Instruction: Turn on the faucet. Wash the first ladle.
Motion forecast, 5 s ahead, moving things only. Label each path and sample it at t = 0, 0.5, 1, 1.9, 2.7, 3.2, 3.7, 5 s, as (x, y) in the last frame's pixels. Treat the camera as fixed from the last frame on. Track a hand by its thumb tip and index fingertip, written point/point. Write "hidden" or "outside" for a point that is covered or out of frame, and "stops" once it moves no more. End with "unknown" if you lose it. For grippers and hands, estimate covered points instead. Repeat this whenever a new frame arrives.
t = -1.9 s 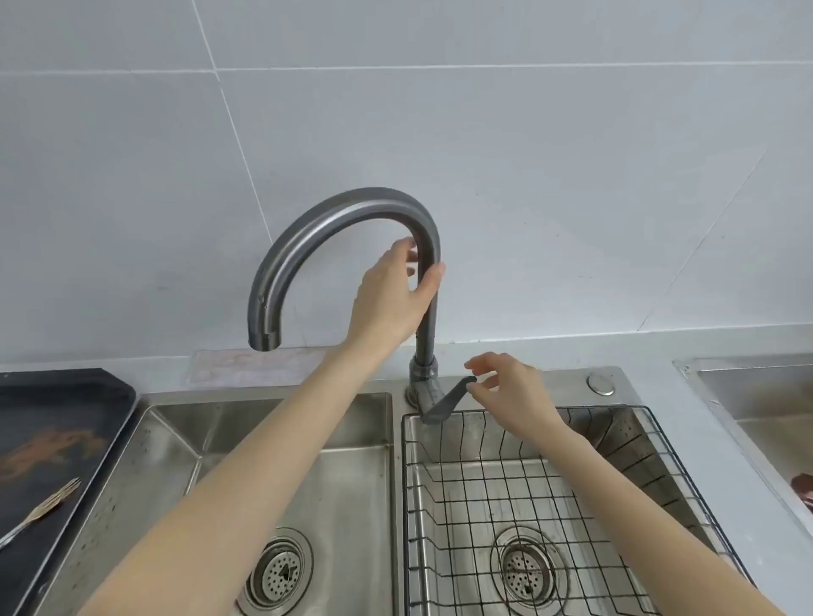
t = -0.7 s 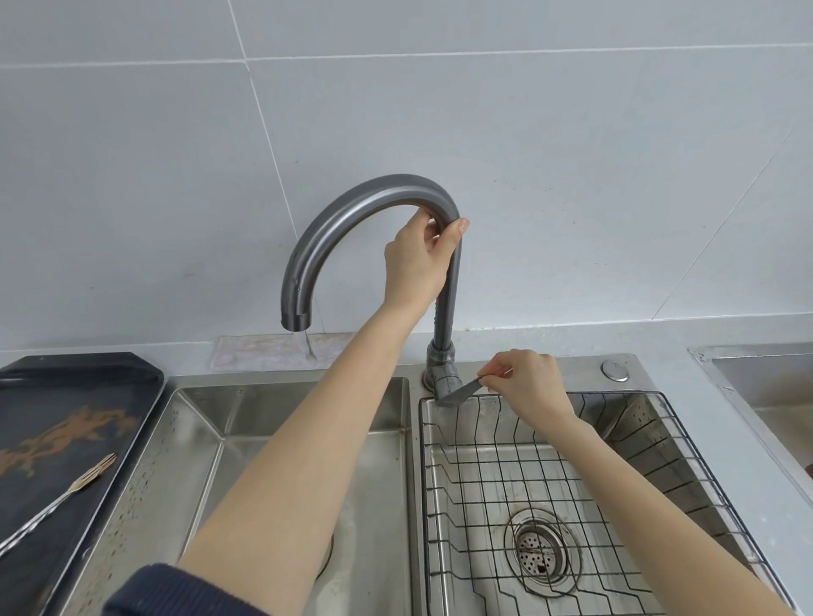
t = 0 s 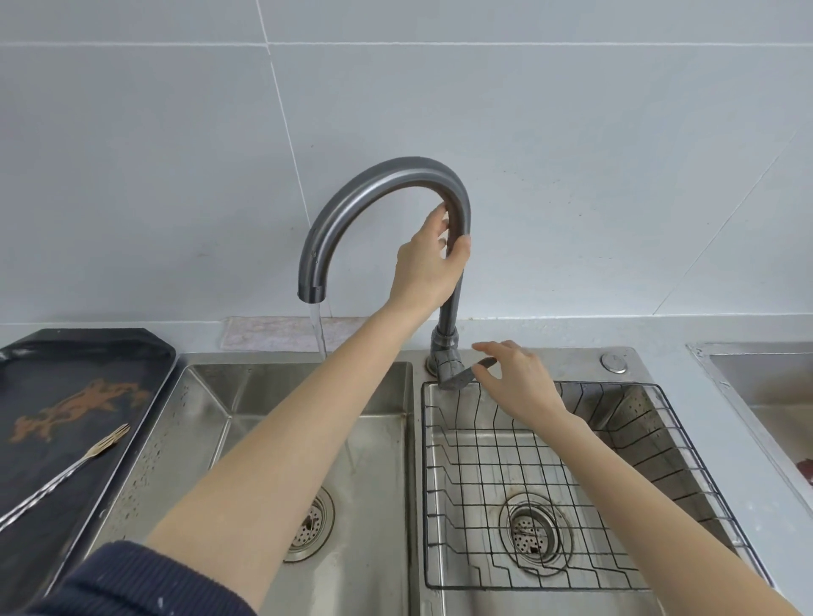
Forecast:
twisted bar spoon with fork end: (28, 502) (28, 502) (28, 502) (28, 502) (67, 493) (63, 513) (82, 480) (299, 463)
left hand: (467, 236)/(454, 204) (422, 386)/(403, 315) (303, 465)/(294, 384) (110, 489)/(111, 425) (57, 473)/(61, 460) (58, 472)/(60, 474) (62, 456)/(75, 450) (312, 432)/(303, 435)
right hand: (475, 362)/(473, 340) (442, 415)/(459, 352) (347, 498)/(369, 412) (157, 514)/(180, 457) (83, 454)/(84, 444) (78, 457)/(79, 458) (93, 441)/(86, 439) (315, 405)/(304, 403)

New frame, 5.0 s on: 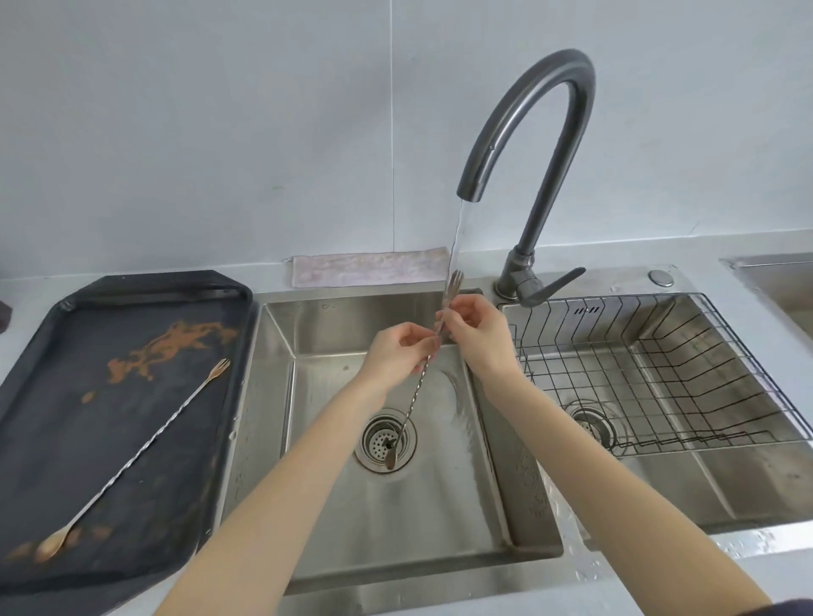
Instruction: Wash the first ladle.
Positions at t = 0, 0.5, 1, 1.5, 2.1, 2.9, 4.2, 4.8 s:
twisted bar spoon with fork end: (424, 368) (454, 344) (453, 335) (454, 336) (449, 335) (405, 318) (445, 340) (452, 327)
left hand: (446, 334)/(443, 336) (454, 315)/(465, 317) (452, 304)/(460, 307) (459, 311)/(467, 315) (457, 311)/(469, 314) (345, 294)/(350, 291) (451, 279)/(449, 273) (452, 274)/(455, 276)
right hand: (446, 311)/(445, 306) (454, 286)/(451, 288) (446, 246)/(437, 253) (454, 250)/(439, 249) (458, 253)/(437, 260) (486, 305)/(441, 332) (438, 297)/(440, 306) (442, 325)/(428, 330)

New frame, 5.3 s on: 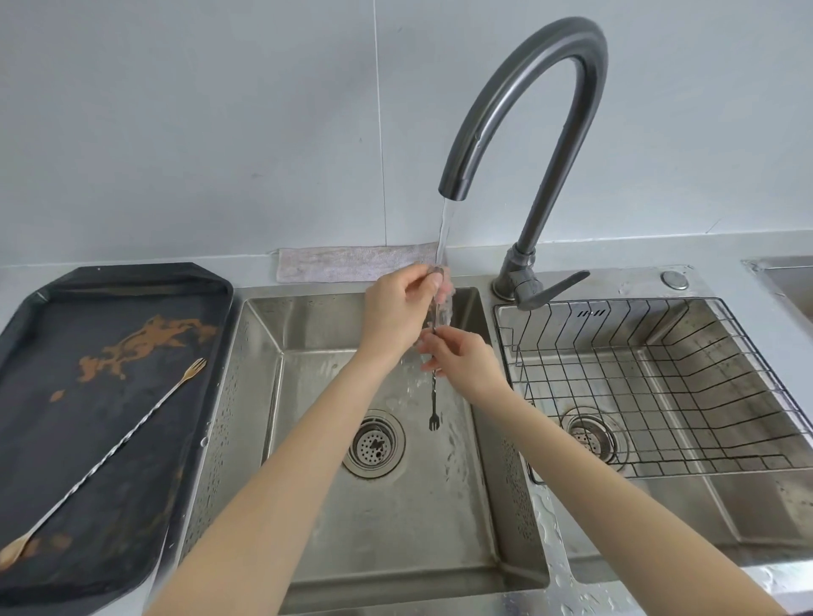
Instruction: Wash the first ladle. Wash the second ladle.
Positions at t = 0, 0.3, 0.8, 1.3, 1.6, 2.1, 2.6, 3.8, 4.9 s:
twisted bar spoon with fork end: (434, 343) (436, 338) (433, 338) (437, 321) (413, 292) (376, 280) (395, 319) (403, 447) (401, 457)
left hand: (434, 272)/(449, 291) (445, 262)/(456, 276) (441, 269)/(452, 283) (439, 253)/(452, 253) (382, 218)/(391, 214) (348, 257)/(352, 256) (386, 293)/(391, 293) (395, 428)/(401, 426) (315, 412)/(318, 386)
right hand: (428, 332)/(411, 339) (432, 335)/(416, 337) (429, 329)/(412, 334) (428, 336)/(419, 333) (436, 336)/(426, 339) (426, 288)/(417, 287) (413, 347)/(407, 338) (406, 457)/(401, 453) (354, 451)/(354, 412)

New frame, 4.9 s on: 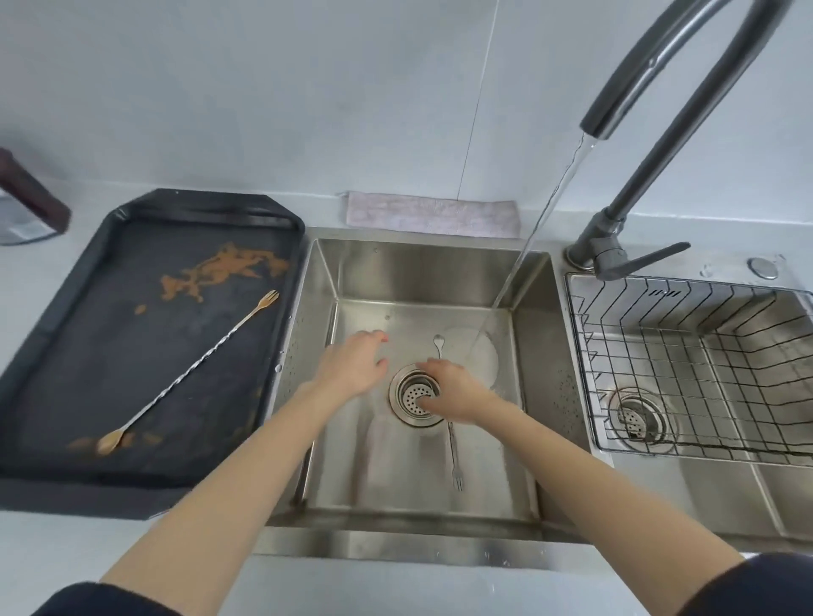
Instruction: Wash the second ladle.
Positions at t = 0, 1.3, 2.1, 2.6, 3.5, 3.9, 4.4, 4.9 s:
twisted bar spoon with fork end: (191, 370) (198, 361) (209, 333) (300, 280) (442, 336) (487, 345) (500, 341) (498, 343)
left hand: (380, 354)/(381, 330) (217, 327)/(218, 325) (231, 307)/(229, 300) (309, 270)/(313, 266) (452, 304)/(469, 307) (504, 309)/(513, 311) (511, 305)/(519, 305) (518, 302)/(523, 306)
right hand: (415, 396)/(413, 359) (243, 321)/(232, 318) (252, 287)/(237, 291) (330, 256)/(341, 251) (463, 278)/(461, 270) (520, 252)/(507, 254) (510, 254)/(504, 260) (526, 235)/(515, 242)

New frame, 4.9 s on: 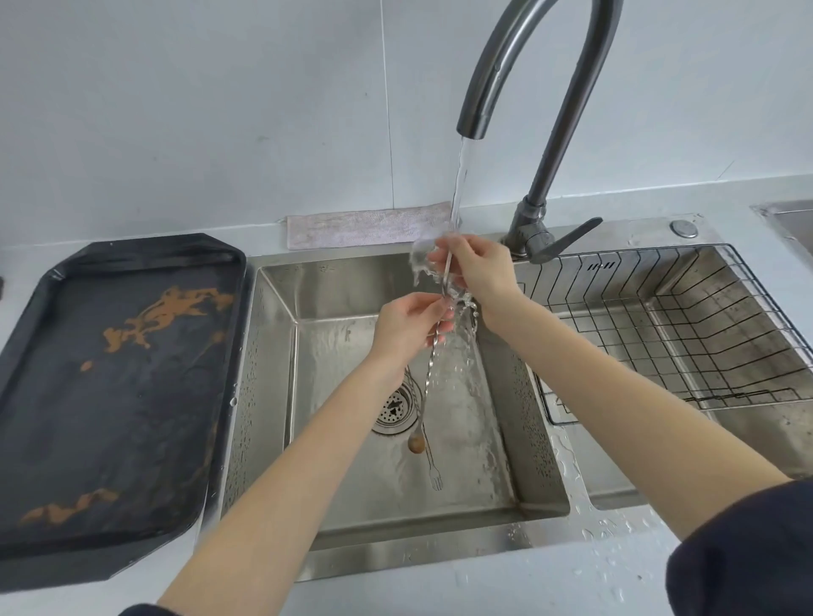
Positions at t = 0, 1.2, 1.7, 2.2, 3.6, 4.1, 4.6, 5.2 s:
twisted bar spoon with fork end: (434, 340) (399, 259) (403, 283) (424, 299) (452, 270) (452, 263) (452, 261) (432, 303)
left hand: (449, 298)/(453, 301) (367, 242)/(377, 241) (371, 309)/(378, 306) (393, 302)/(396, 297) (461, 240)/(469, 253) (454, 237)/(469, 245) (458, 261)/(464, 275) (439, 295)/(445, 303)
right hand: (446, 235)/(435, 244) (513, 244)/(459, 267) (446, 254)/(432, 252) (430, 234)/(430, 250) (457, 176)/(447, 194) (450, 208)/(443, 209) (446, 227)/(438, 219) (441, 309)/(433, 315)

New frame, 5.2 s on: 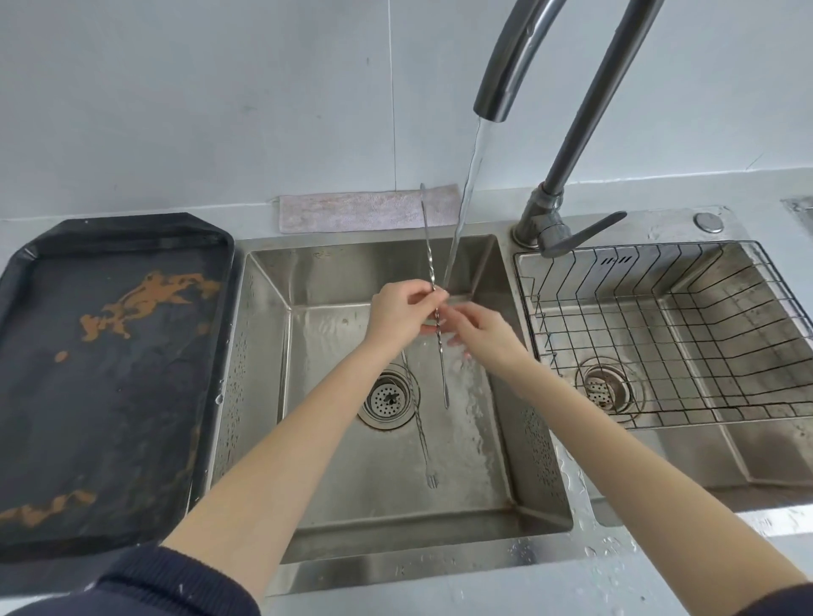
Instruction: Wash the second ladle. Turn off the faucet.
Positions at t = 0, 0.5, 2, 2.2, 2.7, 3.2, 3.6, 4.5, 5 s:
twisted bar spoon with fork end: (434, 298) (408, 361) (398, 418) stops
left hand: (442, 293)/(448, 303) (407, 357)/(409, 343) (387, 411)/(392, 401) (379, 411)/(384, 393) (391, 404)/(385, 382) (447, 371)/(434, 330) (543, 292)/(527, 249) (603, 115)/(573, 108) (594, 114)/(562, 111)
right hand: (445, 309)/(435, 313) (413, 382)/(410, 377) (408, 417)/(397, 411) (408, 419)/(406, 403) (417, 415)/(424, 373) (497, 390)/(497, 346) (591, 328)/(587, 293) (618, 213)/(610, 215) (616, 201)/(609, 204)

